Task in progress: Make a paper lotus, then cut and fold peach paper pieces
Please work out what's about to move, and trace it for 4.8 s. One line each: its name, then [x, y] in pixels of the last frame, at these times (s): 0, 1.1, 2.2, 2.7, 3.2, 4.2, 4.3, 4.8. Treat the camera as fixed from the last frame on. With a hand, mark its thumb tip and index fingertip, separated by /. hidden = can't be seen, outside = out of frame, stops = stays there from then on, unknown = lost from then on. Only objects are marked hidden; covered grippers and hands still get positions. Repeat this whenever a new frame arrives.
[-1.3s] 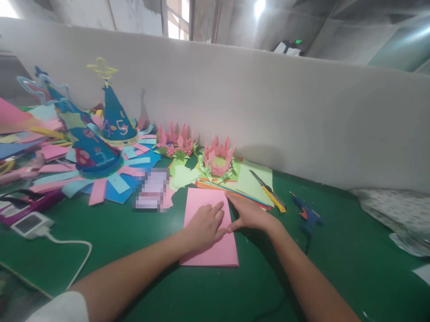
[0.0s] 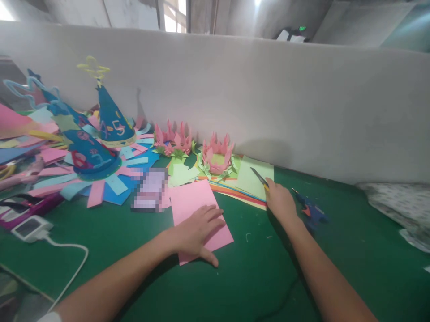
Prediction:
yellow utility knife: [265, 183] [257, 239] [241, 238] [243, 237] [239, 225] [231, 221] stops
pink paper sheet: [200, 220] [194, 213] [195, 217] [194, 218] [195, 217] [197, 224] [197, 230] [197, 232]
left hand: [221, 263]/[226, 224] [212, 217]/[218, 208] [215, 222]/[219, 209] [215, 223]/[218, 209] [216, 223]/[218, 207] [208, 206]/[206, 197] [209, 210]/[206, 199] [211, 215]/[203, 192]
right hand: [271, 191]/[268, 180] [264, 241]/[250, 232] [247, 245]/[238, 231] [249, 241]/[240, 230] [244, 230]/[235, 219] [238, 226]/[229, 218] stops

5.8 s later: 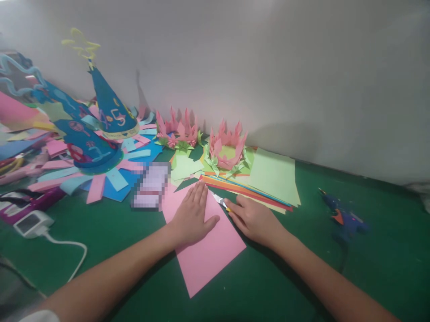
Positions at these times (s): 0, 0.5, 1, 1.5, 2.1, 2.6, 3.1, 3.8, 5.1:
yellow utility knife: [226, 207] [223, 196] [265, 192] [272, 200] stops
pink paper sheet: [202, 235] [202, 234] [201, 234] [202, 248] [220, 244] [223, 243] [233, 243] [231, 246] [231, 222]
pink paper sheet: hidden hidden hidden hidden [184, 260] [186, 254] [199, 256] stops
left hand: [219, 217]/[209, 187] [218, 216]/[208, 185] [218, 214]/[206, 180] [205, 194]/[208, 189] [203, 188]/[207, 187] [207, 196]/[212, 192] [211, 203]/[210, 186] [208, 199]/[215, 198] [219, 206]/[219, 208]
right hand: [232, 212]/[226, 201] [227, 202]/[222, 193] [266, 194]/[270, 194] [239, 226]/[218, 222] [244, 218]/[227, 223] [238, 215]/[231, 221] [243, 220]/[241, 224] [242, 227]/[234, 228] [238, 214]/[233, 211]

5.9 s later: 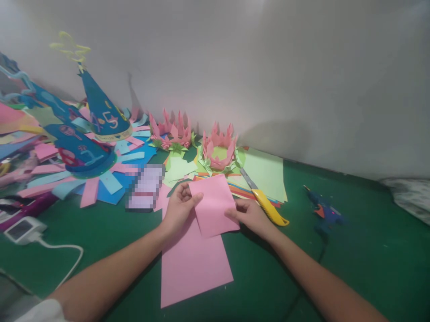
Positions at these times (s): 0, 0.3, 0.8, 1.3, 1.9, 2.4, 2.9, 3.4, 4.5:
pink paper sheet: [214, 206] [216, 206] [216, 208] [223, 217] [224, 217] [215, 215] stops
left hand: [202, 194]/[195, 187] [204, 194]/[197, 187] [205, 195]/[197, 188] [211, 202]/[197, 198] [209, 202]/[203, 202] [202, 200]/[205, 200] [201, 204]/[205, 200] stops
right hand: [226, 211]/[225, 213] [225, 212]/[224, 211] [229, 203]/[233, 213] [229, 204]/[224, 204] [229, 203]/[225, 205] [223, 217]/[219, 203] [218, 228]/[205, 224] stops

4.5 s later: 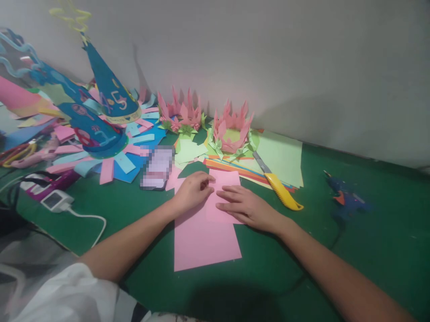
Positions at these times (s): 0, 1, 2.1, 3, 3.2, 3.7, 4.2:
pink paper sheet: [224, 197] [225, 196] [223, 199] [216, 195] [216, 195] [215, 196] [210, 191]
left hand: [211, 188]/[215, 183] [212, 186]/[218, 187] [210, 186]/[216, 188] [215, 190]/[223, 183] [223, 201]/[229, 185] [228, 206]/[225, 184] [228, 215]/[223, 192]
right hand: [229, 210]/[216, 207] [230, 208]/[221, 198] [236, 201]/[239, 198] [230, 194]/[226, 188] [231, 196]/[227, 193] [244, 228]/[239, 228] [271, 187]/[269, 174]

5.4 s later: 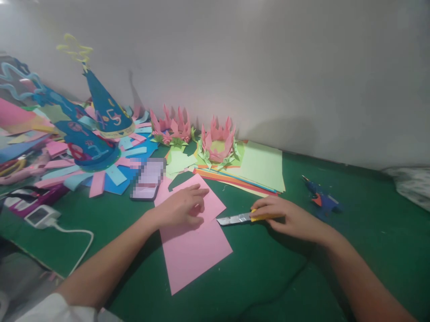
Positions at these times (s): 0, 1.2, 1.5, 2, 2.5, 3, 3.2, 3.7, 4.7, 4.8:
yellow utility knife: [251, 216] [243, 216] [246, 215] [244, 215] [238, 212] [238, 212] [238, 216] [237, 213] [222, 199] [222, 199]
pink paper sheet: [199, 200] [203, 203] [203, 203] [203, 203] [203, 204] [204, 205] [208, 215] stops
left hand: [202, 216]/[200, 215] [210, 204]/[216, 195] [211, 204]/[217, 195] [210, 206]/[210, 189] [210, 206]/[207, 187] [211, 207]/[211, 190] [212, 206]/[214, 193] [211, 206]/[211, 190] [210, 206]/[204, 185] [211, 206]/[205, 185]
right hand: [269, 218]/[250, 218] [249, 222]/[238, 215] [254, 219]/[242, 214] [251, 220]/[239, 214] [243, 217]/[233, 210] [245, 217]/[234, 210] [243, 219]/[232, 213] [243, 217]/[233, 211] [228, 204]/[221, 197] [227, 203]/[220, 196]

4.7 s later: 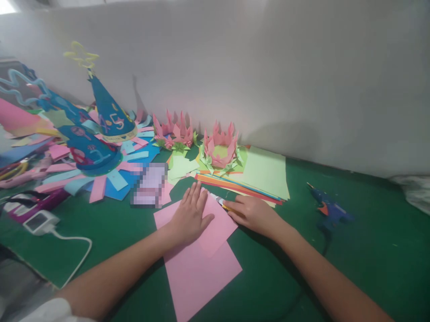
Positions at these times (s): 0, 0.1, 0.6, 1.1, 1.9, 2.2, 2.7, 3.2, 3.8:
yellow utility knife: [225, 207] [225, 207] [246, 197] [267, 194] stops
pink paper sheet: [210, 223] [210, 223] [209, 223] [209, 222] [210, 212] [210, 208] [212, 208] [202, 237] [202, 237]
pink paper sheet: [196, 255] [196, 255] [196, 255] [196, 255] [201, 250] [198, 241] [172, 258] [217, 211] [226, 213]
left hand: [212, 214]/[206, 191] [213, 214]/[207, 191] [213, 214]/[209, 193] [212, 215]/[206, 183] [194, 233]/[194, 189] [193, 225]/[191, 190] [165, 236]/[174, 224] [206, 192]/[206, 187] [216, 200]/[212, 194]
right hand: [231, 212]/[224, 204] [230, 211]/[223, 203] [251, 204]/[245, 196] [242, 202]/[239, 193] [224, 216]/[216, 203] [227, 212]/[217, 202] [227, 213]/[218, 204] [222, 216]/[218, 195] [230, 214]/[227, 194]

